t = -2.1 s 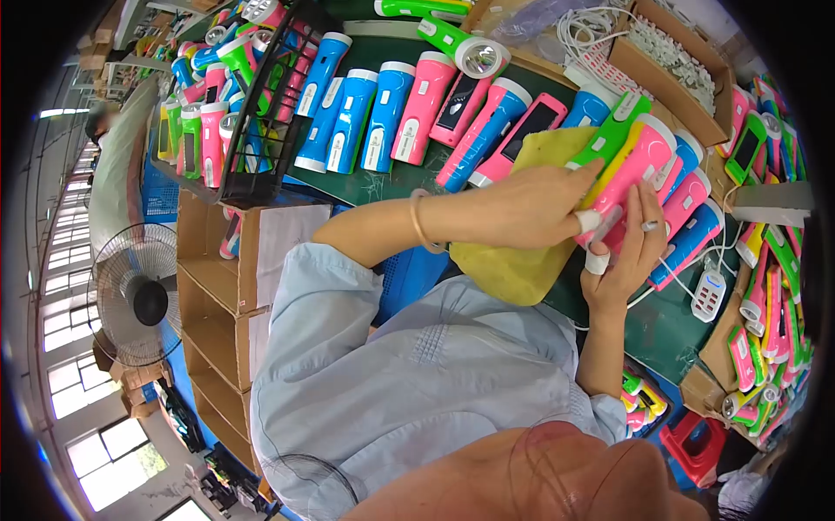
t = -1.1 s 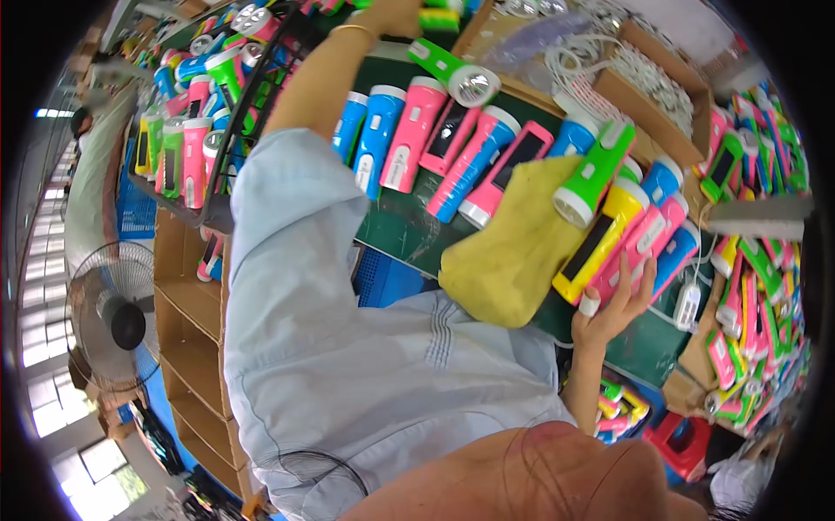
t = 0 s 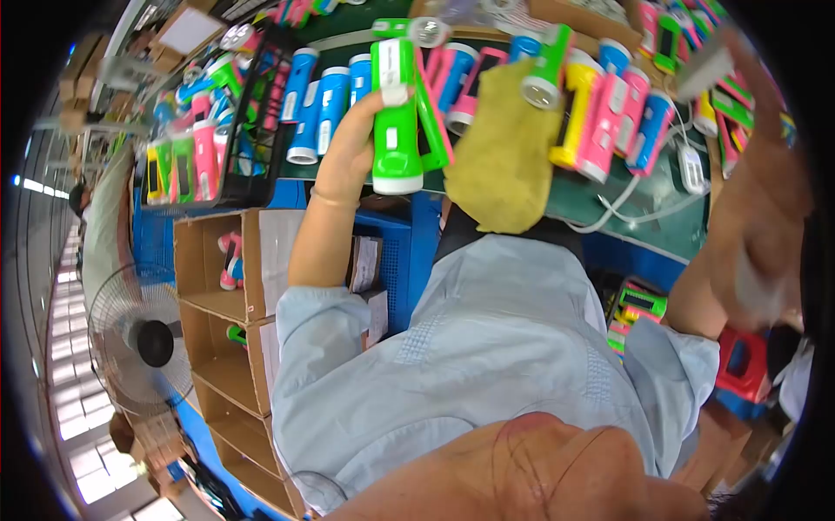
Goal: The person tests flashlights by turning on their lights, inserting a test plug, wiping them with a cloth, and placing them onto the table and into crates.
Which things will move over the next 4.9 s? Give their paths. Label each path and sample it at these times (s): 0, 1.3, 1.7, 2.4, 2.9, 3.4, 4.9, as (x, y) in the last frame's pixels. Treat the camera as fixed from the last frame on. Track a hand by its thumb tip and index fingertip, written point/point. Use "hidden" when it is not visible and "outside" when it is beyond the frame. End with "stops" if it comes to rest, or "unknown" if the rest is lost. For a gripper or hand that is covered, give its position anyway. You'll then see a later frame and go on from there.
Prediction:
bunch of mostly green and yellow flashlights: (404, 115) outside outside outside outside outside (526, 380)
left hand: (402, 89)/(415, 81) outside outside outside outside outside (518, 403)/(538, 365)

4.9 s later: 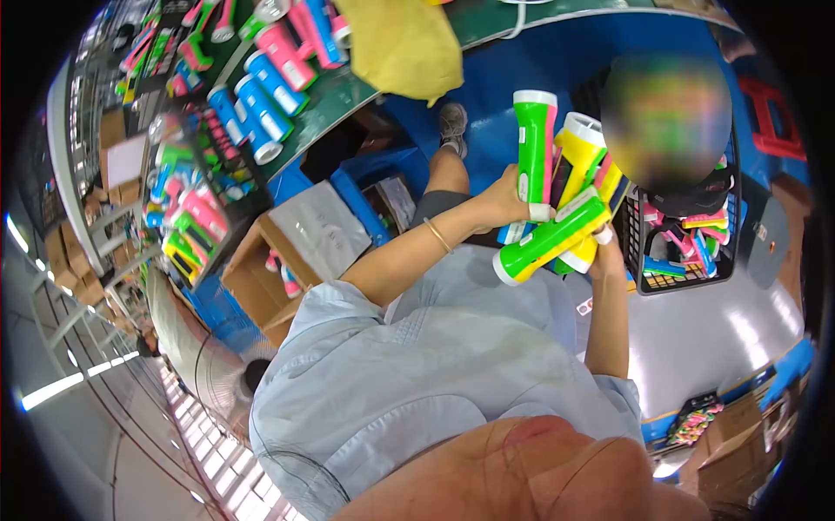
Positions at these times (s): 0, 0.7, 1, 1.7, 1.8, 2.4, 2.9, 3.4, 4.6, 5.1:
bunch of mostly green and yellow flashlights: (558, 193) (472, 60) hidden hidden hidden hidden hidden hidden hidden hidden
bunch of mostly pink and green flashlights: hidden hidden hidden hidden hidden (199, 64) (199, 54) (201, 42) (573, 176) (509, 61)
left hand: (558, 215)/(558, 171) (458, 33)/(461, 35) (425, 20)/(417, 12) (435, 184)/(451, 155) (326, 165)/(350, 130) (169, 100)/(171, 112) (172, 75)/(181, 74) (173, 51)/(185, 49) (552, 147)/(541, 112) (497, 46)/(502, 43)
right hand: (592, 219)/(580, 194) (488, 28)/(475, 31) (443, 10)/(442, 7) (488, 159)/(485, 149) (442, 147)/(436, 135) (232, 8)/outside (194, 24)/(203, 23) (187, 25)/(193, 27) (606, 203)/(598, 176) (530, 56)/(519, 51)

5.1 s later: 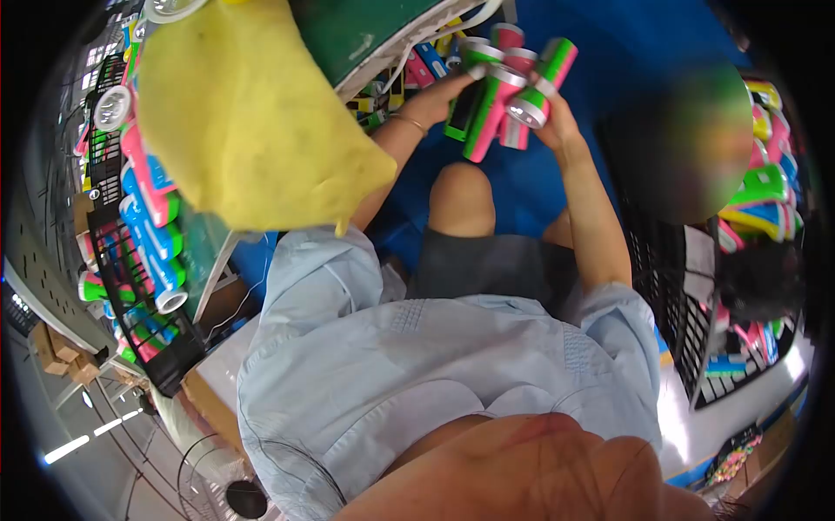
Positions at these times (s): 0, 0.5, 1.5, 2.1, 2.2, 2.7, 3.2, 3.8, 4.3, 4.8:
left hand: (481, 67)/(490, 63) (358, 62)/(346, 67) (368, 336)/(362, 299) (310, 288)/(313, 283) (307, 271)/(311, 263) (329, 205)/(334, 202) (349, 220)/(353, 214) (351, 181)/(357, 176) (351, 207)/(355, 198) (237, 320)/(260, 274)
right hand: (537, 77)/(518, 71) (374, 47)/(391, 35) (469, 301)/(472, 292) (608, 255)/(608, 252) (617, 251)/(616, 248) (626, 268)/(626, 266) (641, 196)/(640, 193) (624, 95)/(620, 93) (610, 102)/(607, 97) (612, 131)/(607, 121)

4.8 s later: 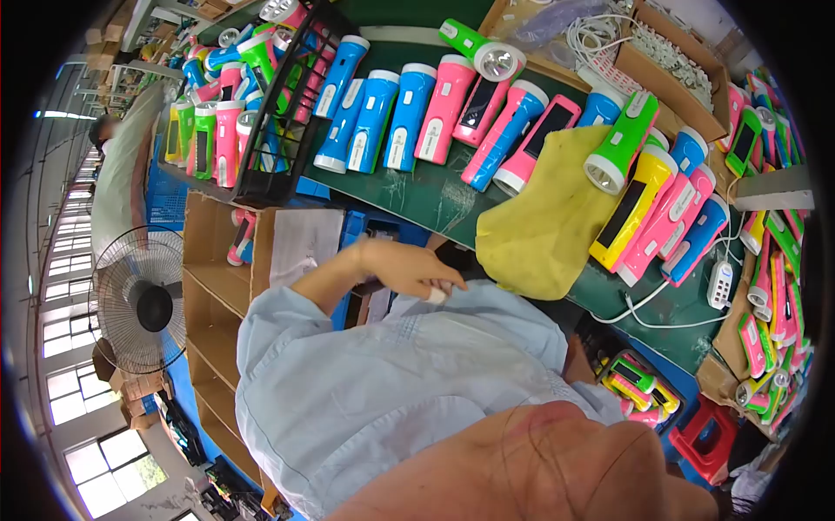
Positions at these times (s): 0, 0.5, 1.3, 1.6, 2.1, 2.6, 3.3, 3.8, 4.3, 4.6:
green and pink solar flashlight: (479, 48) (478, 57) (589, 266) (590, 348) (550, 282) (582, 293) (577, 341) (588, 297) (600, 262) (593, 203)
white test plug cable: (634, 307) (634, 307) (634, 307) (634, 308) (633, 308) (629, 312) (622, 243) (637, 315) (636, 299) (647, 284)
left hand: (444, 291)/(462, 279) (442, 43)/(484, 32) (541, 336)/(559, 274) (526, 354)/(549, 311) (575, 270)/(598, 268) (615, 265)/(625, 272) (597, 367)/(613, 328) (626, 304)/(631, 284) (630, 237)/(637, 234) (637, 184)/(596, 100)
right hand: (578, 330)/(582, 323) (583, 332)/(587, 325) (556, 365)/(553, 337) (562, 350)/(570, 328) (612, 338)/(625, 331) (641, 325)/(649, 308) (623, 307)/(612, 294) (668, 288)/(661, 269) (640, 317)/(642, 300) (651, 295)/(651, 275)

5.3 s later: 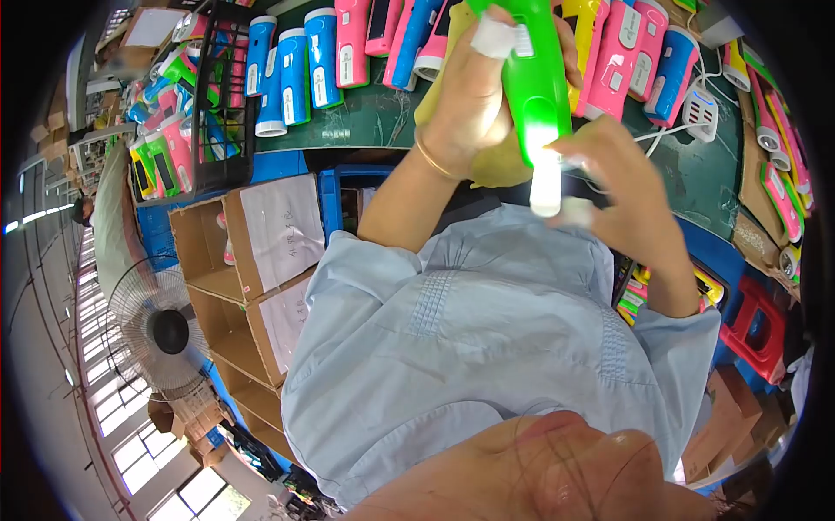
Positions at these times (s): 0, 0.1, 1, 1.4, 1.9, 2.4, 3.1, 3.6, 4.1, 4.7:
green and pink solar flashlight: (535, 72) (528, 74) (551, 78) (560, 92) (571, 62) (770, 117) hidden hidden hidden hidden
pink and yellow solar flashlight: hidden hidden hidden hidden hidden hidden outside outside (659, 97) (568, 64)
white test plug cable: (639, 141) (633, 142) (626, 144) (617, 123) (594, 106) (643, 164) stops
left hand: (493, 5)/(548, 20) outside/(549, 16) (579, 58)/(579, 40) (595, 116)/(572, 47) (591, 97)/(555, 19) (651, 59)/outside outside outside (609, 191)/(620, 176) (574, 12)/(596, 33)
right hand: (562, 195)/(555, 178) (559, 202)/(551, 181) (630, 122)/(614, 132) (617, 101)/(608, 109) (608, 85)/(603, 83) (764, 126)/(742, 119) unknown

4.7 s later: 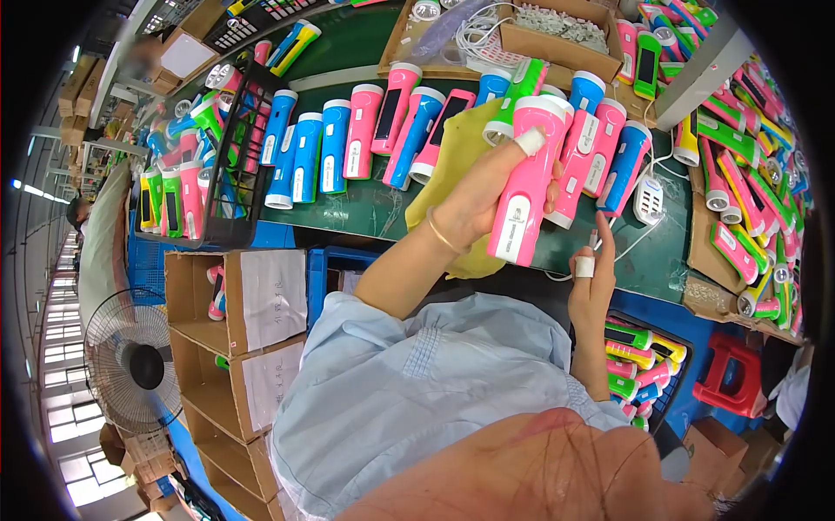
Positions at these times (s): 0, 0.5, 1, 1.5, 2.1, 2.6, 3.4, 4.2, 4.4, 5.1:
pink and yellow solar flashlight: (528, 180) (487, 138) (512, 172) (493, 170) (489, 177) (483, 180) (495, 150) (182, 149) stops
green and yellow solar flashlight: hidden hidden hidden hidden hidden hidden hidden (287, 58) (317, 36) (555, 158)
white test plug cable: (590, 247) (600, 222) (542, 196) (575, 240) (569, 215) (565, 203) (531, 181) (607, 214) (607, 239) (567, 212)
left hand: (537, 137)/(554, 151) (518, 86)/(449, 39) (535, 132)/(536, 119) (455, 120)/(499, 116) (497, 149)/(509, 148) (503, 186)/(484, 127) (505, 189)/(456, 128) (251, 40)/(237, 28) (303, 47)/(293, 45) (485, 160)/(523, 197)
right hand: (586, 246)/(582, 227) (598, 217)/(589, 206) (535, 200)/(537, 187) (512, 291)/(504, 283) (562, 216)/(552, 209) (549, 198)/(541, 211) (512, 171)/(512, 169) (608, 223)/(598, 193) (593, 243)/(582, 219) (569, 193)/(555, 177)

